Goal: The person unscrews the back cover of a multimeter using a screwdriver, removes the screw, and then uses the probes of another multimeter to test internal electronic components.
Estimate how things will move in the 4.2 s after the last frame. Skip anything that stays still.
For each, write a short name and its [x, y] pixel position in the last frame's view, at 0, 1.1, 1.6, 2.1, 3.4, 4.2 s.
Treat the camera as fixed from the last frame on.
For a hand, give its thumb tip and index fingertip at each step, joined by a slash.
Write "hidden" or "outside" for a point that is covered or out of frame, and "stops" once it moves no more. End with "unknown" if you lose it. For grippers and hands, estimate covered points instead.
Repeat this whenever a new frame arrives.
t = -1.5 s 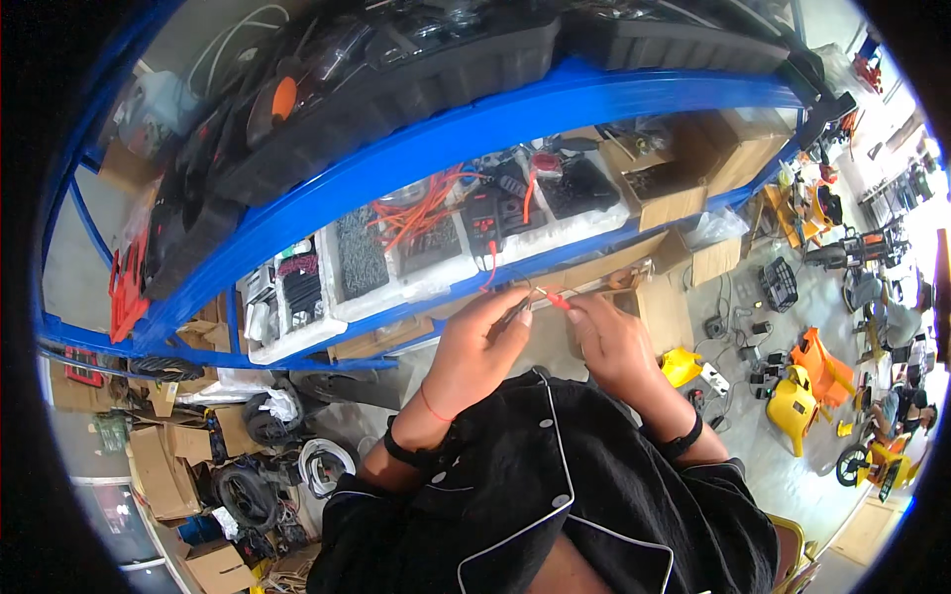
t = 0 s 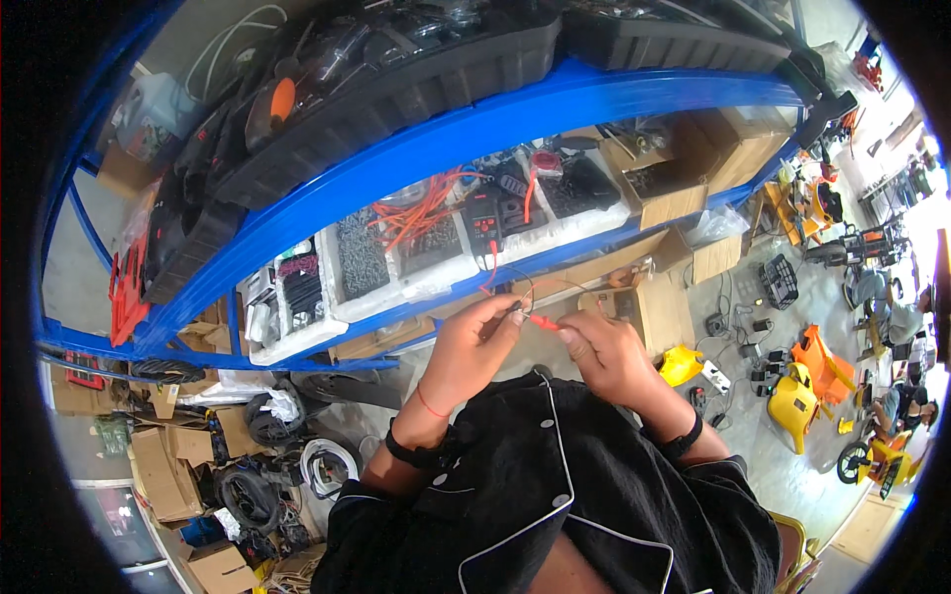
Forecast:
left hand: [518, 320]/[526, 301] [523, 322]/[526, 303] [523, 327]/[530, 312] [525, 329]/[530, 313] [525, 332]/[531, 318] [523, 327]/[520, 323]

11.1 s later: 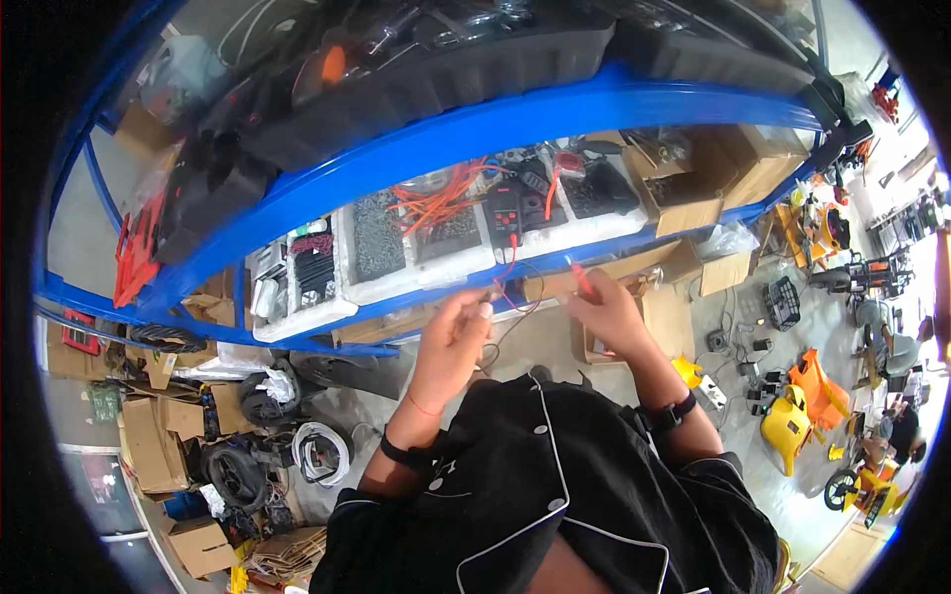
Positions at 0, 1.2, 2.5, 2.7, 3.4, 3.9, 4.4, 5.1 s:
black digital multimeter: [505, 214] [586, 434] [786, 516] [843, 492] [893, 456] [898, 477] hidden hidden
red test probe: [581, 278] [595, 437] [743, 521] [801, 500] [826, 525] hidden hidden hidden
black test probe: [481, 301] [522, 309] [776, 453] [823, 459] hidden hidden hidden hidden
left hand: [492, 311]/[494, 301] [525, 323]/[536, 326] [771, 462]/[768, 467] [822, 467]/[818, 466] [885, 432]/[884, 428] [890, 462]/[887, 460] [890, 491]/[885, 493] [898, 473]/[895, 475]
right hand: [568, 294]/[580, 294] [567, 439]/[598, 431] [736, 517]/[744, 517] [800, 491]/[802, 496] [827, 525]/[828, 525] [744, 546]/[746, 541] [773, 547]/[767, 545] [785, 569]/[782, 570]

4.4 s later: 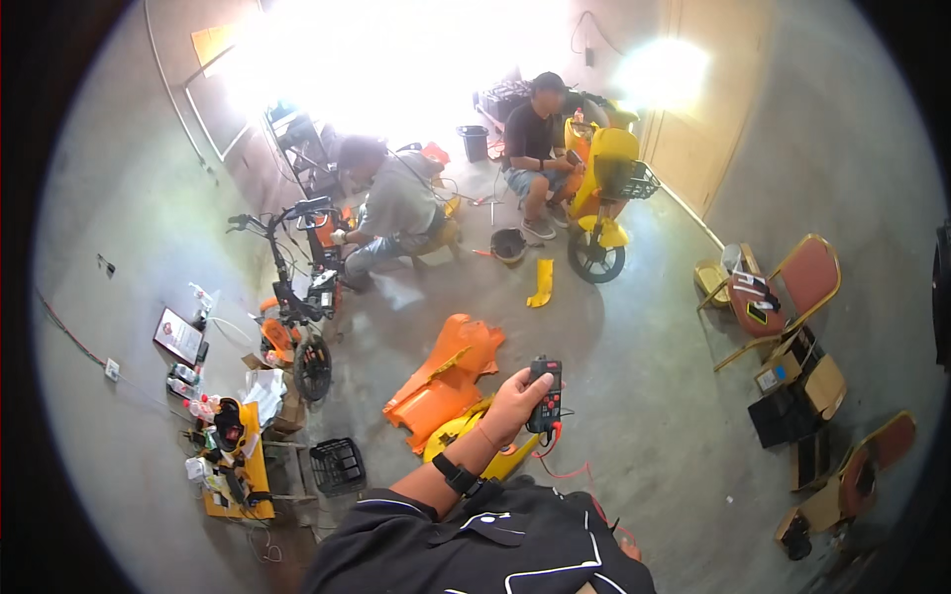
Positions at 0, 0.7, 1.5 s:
black digital multimeter: [545, 395] [547, 256] [471, 160]
left hand: [547, 375]/[554, 374] [539, 240]/[545, 245] [462, 152]/[472, 157]
right hand: [626, 534]/[620, 542] [699, 395]/[699, 397] [646, 287]/[644, 292]

